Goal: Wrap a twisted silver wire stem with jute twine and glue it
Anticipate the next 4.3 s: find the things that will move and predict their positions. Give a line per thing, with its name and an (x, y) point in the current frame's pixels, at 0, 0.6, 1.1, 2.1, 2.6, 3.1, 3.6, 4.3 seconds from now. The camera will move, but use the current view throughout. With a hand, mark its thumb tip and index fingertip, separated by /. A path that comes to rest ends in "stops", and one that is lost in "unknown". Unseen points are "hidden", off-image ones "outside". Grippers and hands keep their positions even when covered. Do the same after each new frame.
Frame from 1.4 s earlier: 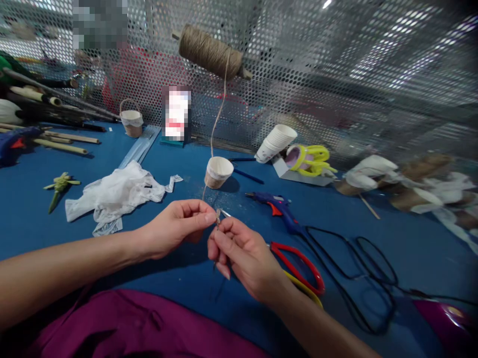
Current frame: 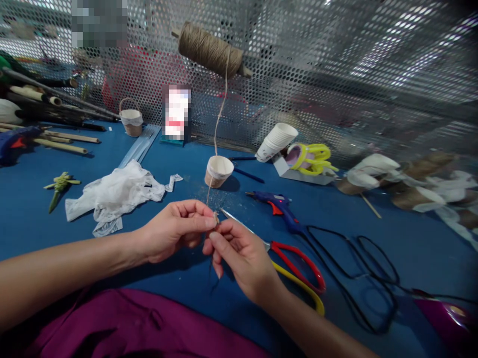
twisted silver wire stem: (214, 242) (198, 254) (193, 263) (188, 254) (207, 230) (210, 232) (206, 228) (189, 254)
jute twine strand: (216, 141) (211, 142) (215, 145) (212, 145) (206, 146) (206, 147) (208, 146) (212, 147)
left hand: (218, 219)/(210, 222) (221, 222)/(211, 228) (224, 230)/(212, 236) (223, 233)/(211, 237) (213, 234)/(211, 238) (211, 233)/(213, 236) (213, 233)/(211, 235) (223, 238)/(213, 240)
right hand: (209, 232)/(211, 241) (218, 228)/(218, 233) (222, 225)/(215, 220) (219, 227)/(219, 227) (220, 228)/(222, 229) (220, 231)/(224, 234) (228, 233)/(220, 232) (226, 226)/(219, 224)

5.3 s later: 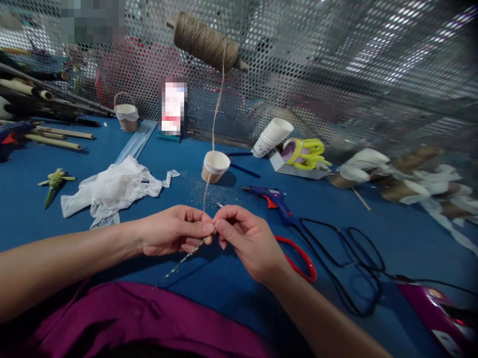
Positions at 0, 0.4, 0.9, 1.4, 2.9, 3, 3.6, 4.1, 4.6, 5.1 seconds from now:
twisted silver wire stem: (193, 253) (204, 231) (208, 224) (216, 230) (210, 221) (209, 221) (207, 232) (208, 219) (209, 227) (209, 219)
jute twine strand: (213, 141) (208, 134) (207, 128) (203, 124) (206, 129) (206, 129) (207, 127) (209, 128) stops
left hand: (220, 226)/(208, 234) (220, 207)/(209, 211) (220, 197)/(209, 201) (219, 194)/(210, 197) (215, 199)/(205, 201) (214, 199)/(205, 201) (216, 201)/(205, 203) (213, 200)/(205, 201) (213, 200)/(205, 202) (211, 197)/(204, 198)
right hand: (216, 220)/(213, 219) (198, 229)/(206, 231) (200, 217)/(208, 223) (209, 208)/(206, 218) (205, 211)/(208, 218) (205, 209)/(205, 219) (205, 209)/(202, 219) (203, 210)/(205, 217) (207, 211)/(207, 215) (207, 206)/(207, 212)

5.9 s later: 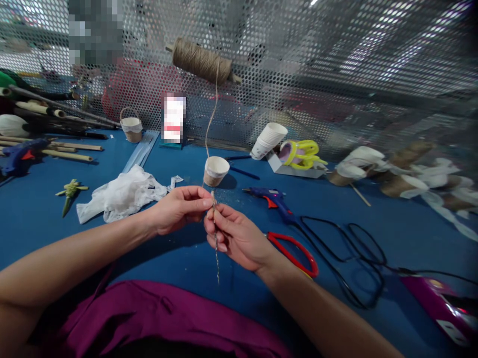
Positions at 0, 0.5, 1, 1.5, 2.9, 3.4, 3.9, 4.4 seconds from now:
twisted silver wire stem: (216, 235) (216, 223) (216, 223) (215, 227) (214, 219) (217, 221) (214, 214) (219, 224)

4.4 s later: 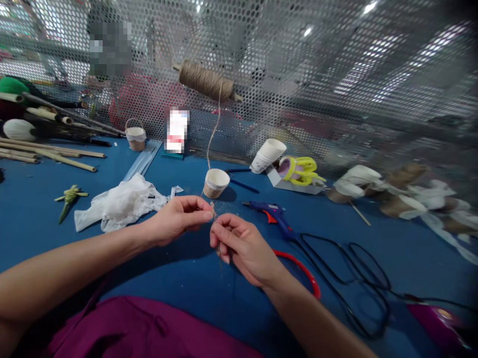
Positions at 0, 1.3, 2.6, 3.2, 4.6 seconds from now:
twisted silver wire stem: (217, 239) (217, 241) (216, 233) (218, 246) (220, 253)

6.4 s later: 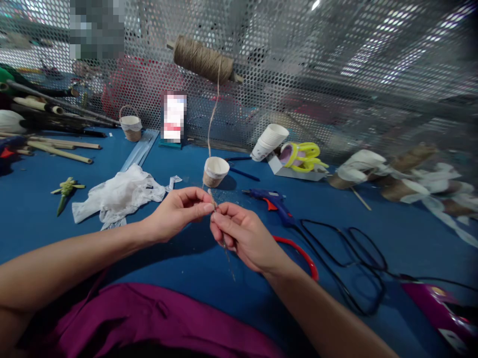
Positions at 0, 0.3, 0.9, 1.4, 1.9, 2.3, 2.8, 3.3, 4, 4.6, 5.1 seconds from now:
twisted silver wire stem: (223, 237) (230, 242) (224, 237) (221, 232) (217, 227) (215, 221) (214, 224) (225, 239) (215, 213) (214, 215) (215, 224)

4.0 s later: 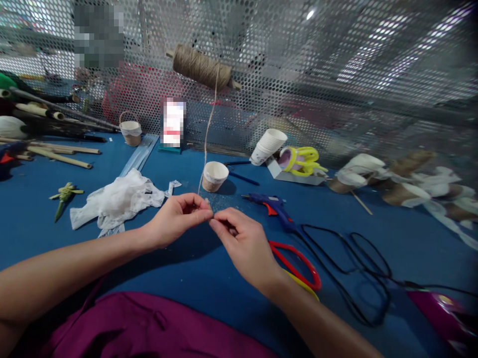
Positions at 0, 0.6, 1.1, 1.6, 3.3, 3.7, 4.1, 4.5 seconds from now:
twisted silver wire stem: (214, 219) (213, 221) (214, 231) (216, 239) (213, 241) (210, 261) (212, 294) (210, 266)
jute twine strand: (205, 143) (208, 143) (210, 142) (207, 142) (212, 147) (209, 148) (198, 158) (204, 161)
spool of jute twine: (202, 68) (202, 68) (202, 68) (202, 68) (202, 68) (202, 68) (194, 54) (199, 62)
left hand: (214, 212)/(207, 213) (215, 210)/(207, 212) (214, 212)/(209, 213) (214, 209)/(206, 211) (215, 217)/(208, 217) (226, 228)/(215, 230) (235, 254)/(222, 253) (224, 224)/(214, 225)

